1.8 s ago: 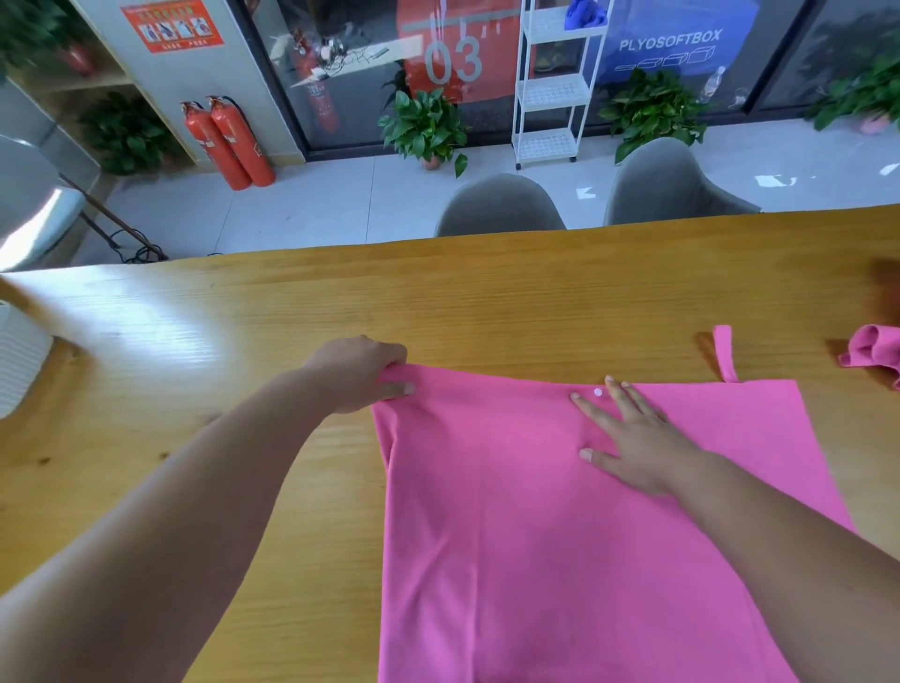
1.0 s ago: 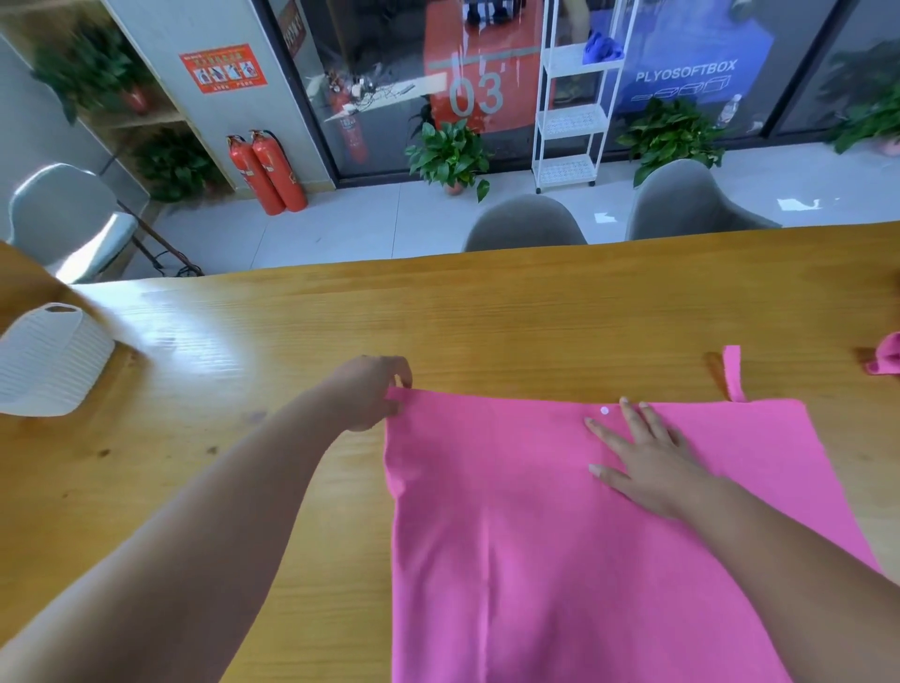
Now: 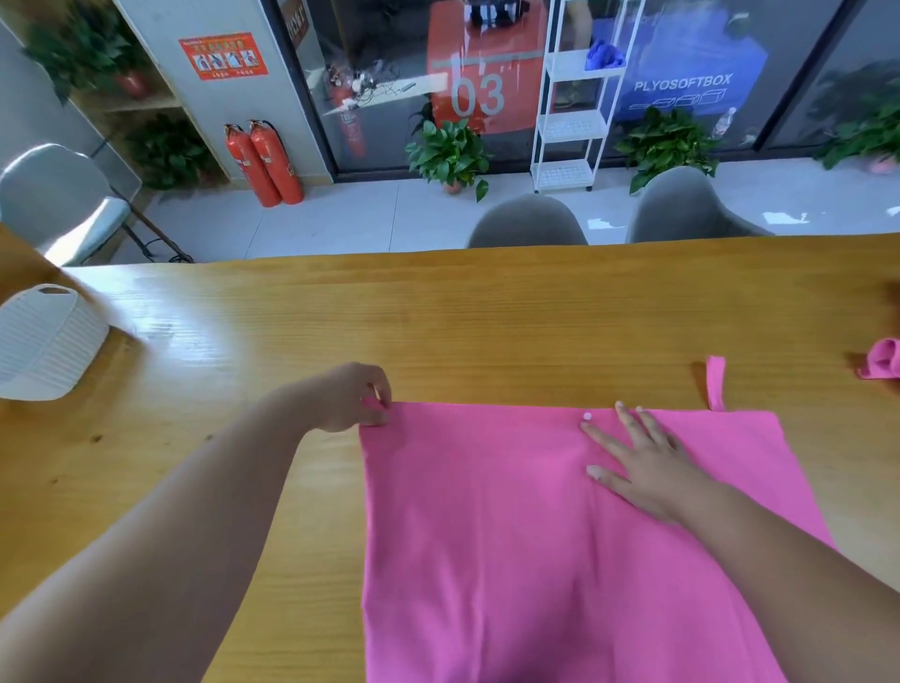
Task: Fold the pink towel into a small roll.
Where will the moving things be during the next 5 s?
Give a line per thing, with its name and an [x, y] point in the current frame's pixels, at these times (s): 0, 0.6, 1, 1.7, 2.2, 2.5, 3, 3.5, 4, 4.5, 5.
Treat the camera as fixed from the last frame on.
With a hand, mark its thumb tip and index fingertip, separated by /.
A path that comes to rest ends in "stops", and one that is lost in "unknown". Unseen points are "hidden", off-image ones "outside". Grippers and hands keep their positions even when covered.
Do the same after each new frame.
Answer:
pink towel with hanging loop: [570, 556] [576, 559] [588, 524] [598, 477] [594, 452] [601, 443] [593, 423] [594, 405] [600, 418] [601, 446] [622, 477]
left hand: [387, 416]/[388, 404] [486, 484]/[474, 440] [504, 432]/[479, 393] [538, 383]/[508, 350] [491, 375]/[457, 344] [538, 426]/[514, 385] [539, 376]/[518, 340] [498, 378]/[474, 342] [485, 445]/[455, 405] [483, 541]/[467, 485] [513, 622]/[502, 562]
right hand: [589, 466]/[585, 419] [593, 475]/[605, 425] [590, 424]/[600, 381] [626, 374]/[644, 341] [673, 359]/[694, 332] [649, 416]/[662, 384] [633, 367]/[645, 336] [665, 372]/[684, 343] [696, 425]/[712, 396] [695, 531]/[710, 486] [686, 605]/[695, 542]

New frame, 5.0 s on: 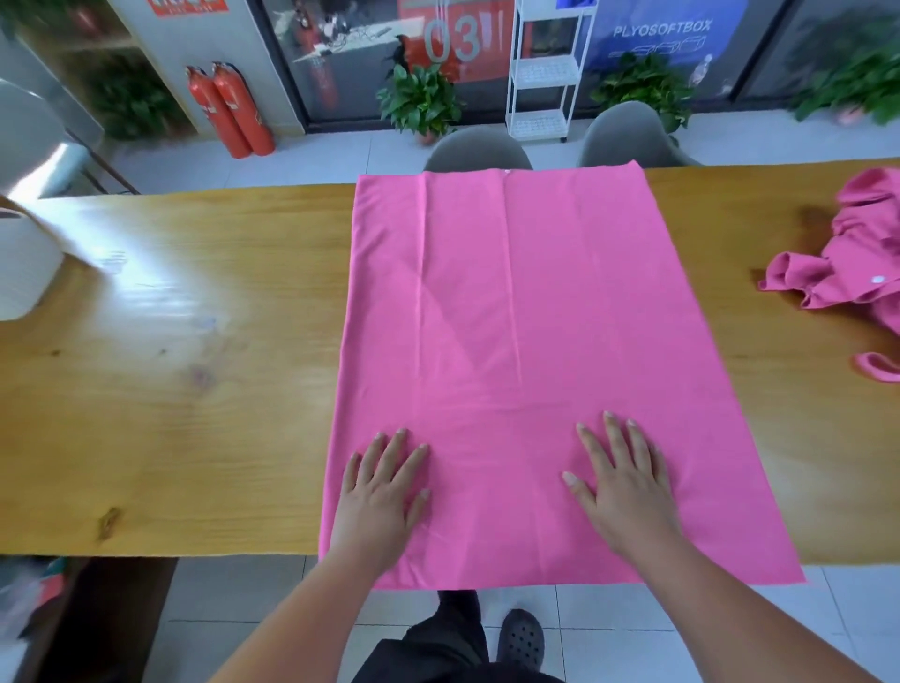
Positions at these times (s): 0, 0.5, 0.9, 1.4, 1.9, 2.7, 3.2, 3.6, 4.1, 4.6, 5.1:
pink towel with hanging loop: [527, 366] [537, 373] [533, 371] [529, 376] [523, 364] [512, 345] [504, 334] [507, 318] [508, 319] [510, 337] [513, 365]
left hand: [425, 486]/[420, 441] [343, 464]/[340, 466] [328, 460]/[308, 477] [328, 496]/[304, 506] [335, 396]/[313, 383] [337, 350]/[323, 355] [378, 319]/[358, 286] [393, 294]/[367, 262] [400, 302]/[375, 271] [428, 344]/[408, 309] [435, 476]/[415, 427]
right hand: [572, 467]/[589, 422] [563, 466]/[584, 419] [563, 465]/[583, 419] [563, 461]/[584, 422] [499, 402]/[516, 362] [493, 377]/[515, 343] [514, 334]/[536, 300] [534, 304]/[563, 275] [529, 312]/[561, 285] [506, 334]/[527, 308] [541, 485]/[558, 435]

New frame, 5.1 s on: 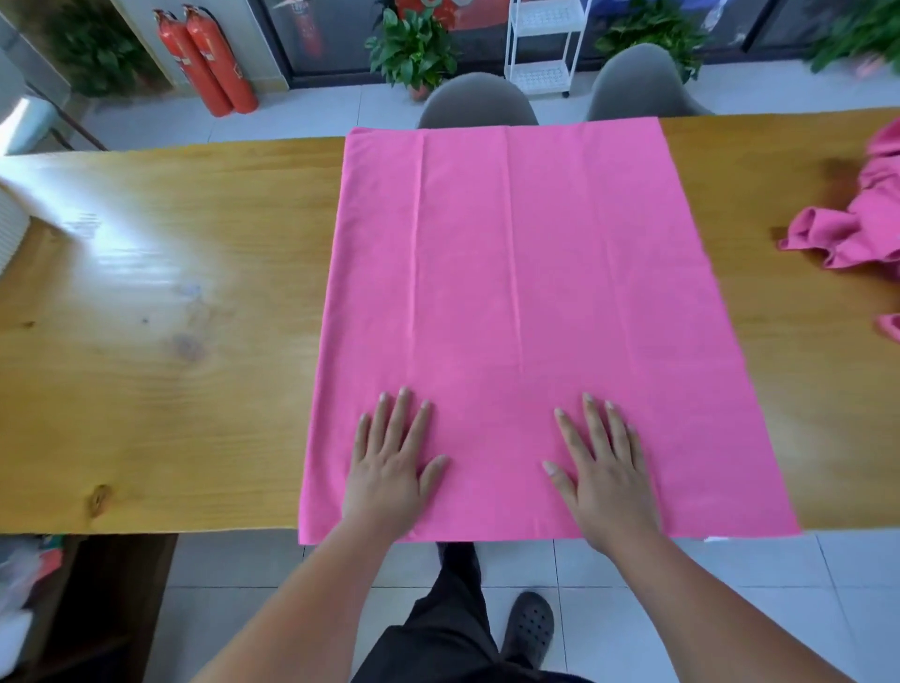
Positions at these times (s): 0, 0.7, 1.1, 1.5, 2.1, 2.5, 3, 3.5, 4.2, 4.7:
pink towel with hanging loop: [523, 335] [536, 357] [549, 370] [522, 365] [462, 316] [454, 300] [450, 304] [436, 316] [369, 336] [480, 322]
left hand: [441, 451]/[420, 401] [463, 505]/[409, 436] [415, 501]/[385, 431] [338, 407]/[333, 374] [314, 324]/[312, 282] [332, 289]/[332, 249] [323, 268]/[326, 235] [323, 247]/[332, 240] [275, 226]/[289, 200] [438, 139]/[433, 134]
right hand: [553, 459]/[570, 408] [646, 515]/[673, 460] [622, 476]/[653, 454] [507, 405]/[540, 380] [293, 424]/[338, 384] [303, 399]/[337, 358] [315, 438]/[312, 387] [252, 385]/[304, 361] [127, 396]/[253, 345] [369, 327]/[464, 289]

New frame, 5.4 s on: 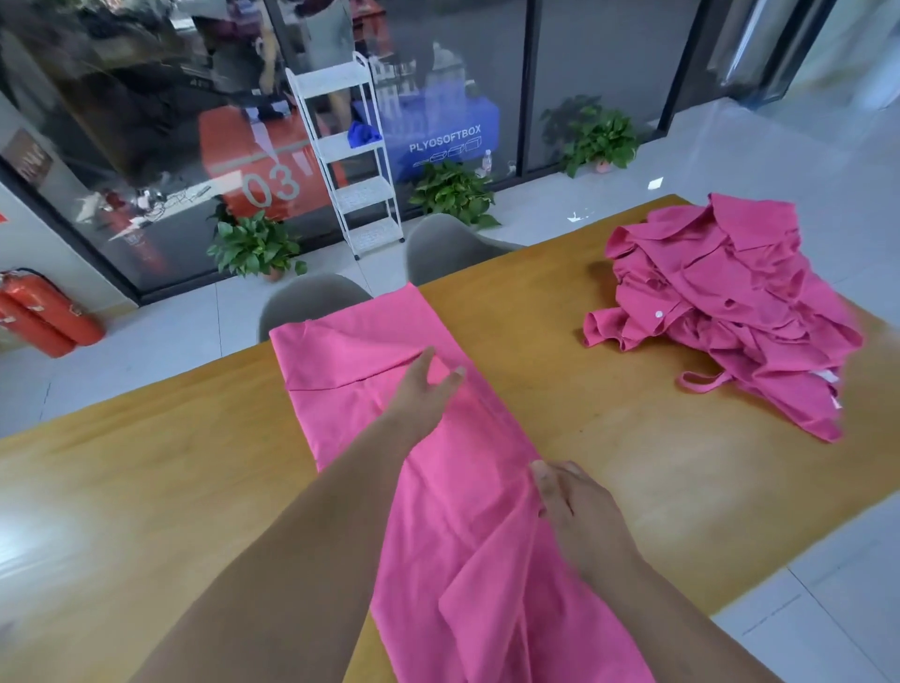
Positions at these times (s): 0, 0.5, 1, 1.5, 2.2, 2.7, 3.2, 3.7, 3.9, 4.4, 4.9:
pink towel with hanging loop: [450, 479] [433, 480] [424, 506] [463, 531] [489, 562] [503, 571] [492, 561] [490, 561] [488, 560] [492, 570] [501, 579]
left hand: [463, 372]/[434, 351] [474, 580]/[469, 532] [473, 650]/[471, 585] outside/[661, 646] outside outside outside outside outside outside outside
right hand: [545, 462]/[525, 476] [551, 565]/[552, 528] [545, 647]/[550, 597] [668, 589]/[642, 574] [673, 602]/[650, 588] [704, 640]/[686, 633] [710, 682]/[712, 679] [680, 679]/[697, 672] [681, 673]/[688, 652] [684, 677]/[662, 635] outside

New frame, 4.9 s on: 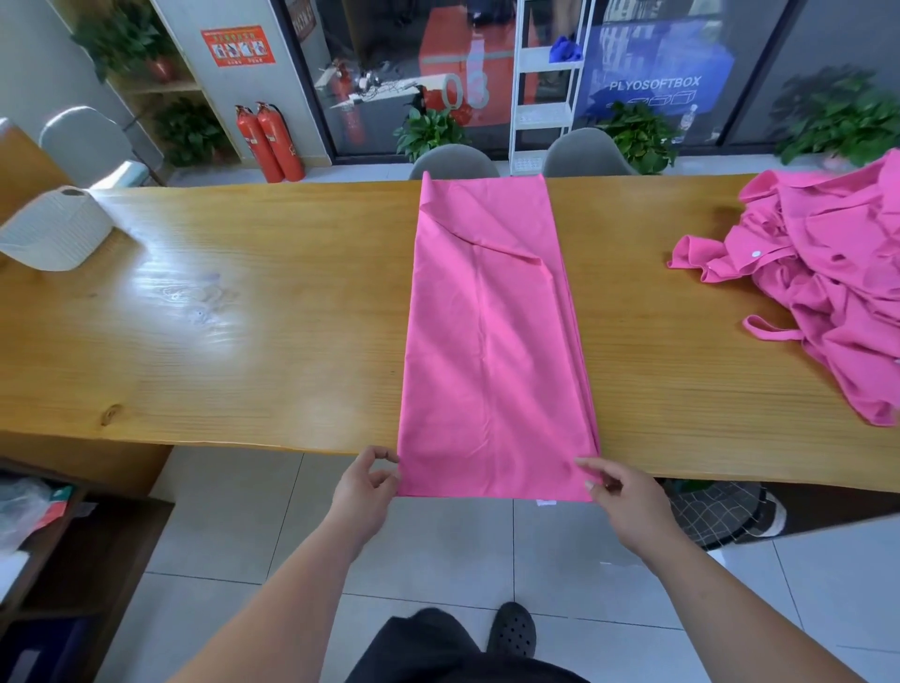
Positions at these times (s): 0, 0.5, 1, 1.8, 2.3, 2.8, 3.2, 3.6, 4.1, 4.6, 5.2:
pink towel with hanging loop: [492, 341] [484, 288] [480, 360] [479, 425] [480, 371] [483, 406] [480, 375] [473, 358] [477, 359] [485, 349] [486, 335]
left hand: [394, 478]/[397, 465] [373, 359]/[373, 341] [378, 501]/[392, 489] [355, 595]/[374, 582] [403, 484]/[408, 433] [405, 457]/[424, 422] [408, 431]/[423, 419] [401, 354]/[413, 327] [413, 326]/[420, 294] [434, 313]/[435, 286] [424, 276]/[413, 260]
right hand: [587, 483]/[572, 461] [637, 360]/[622, 334] [576, 507]/[569, 498] [601, 625]/[580, 604] [549, 480]/[543, 438] [532, 458]/[531, 429] [521, 426]/[532, 439] [453, 369]/[448, 343] [501, 305]/[496, 290] [548, 286]/[541, 264] [554, 263]/[547, 247]

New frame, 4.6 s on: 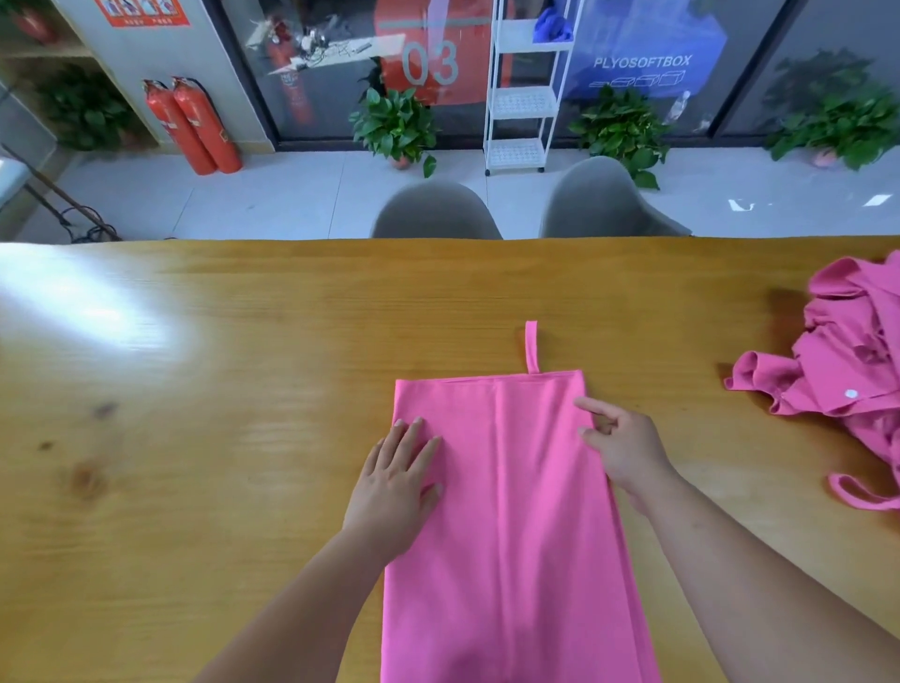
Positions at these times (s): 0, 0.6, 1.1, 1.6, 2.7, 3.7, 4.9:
pink towel with hanging loop: [509, 542] [507, 509] [504, 501] [518, 507] [516, 511] [506, 498] [509, 472]
left hand: [434, 479]/[432, 432] [415, 407]/[398, 382] [407, 382]/[397, 385] [393, 360]/[385, 369] [393, 335]/[384, 340] [477, 420]/[453, 378] [487, 396]/[471, 359]
right hand: [586, 434]/[575, 403] [585, 387]/[576, 364] [572, 378]/[580, 372] [630, 356]/[642, 352] [634, 338]/[643, 336] [524, 384]/[543, 347] [511, 391]/[525, 358]

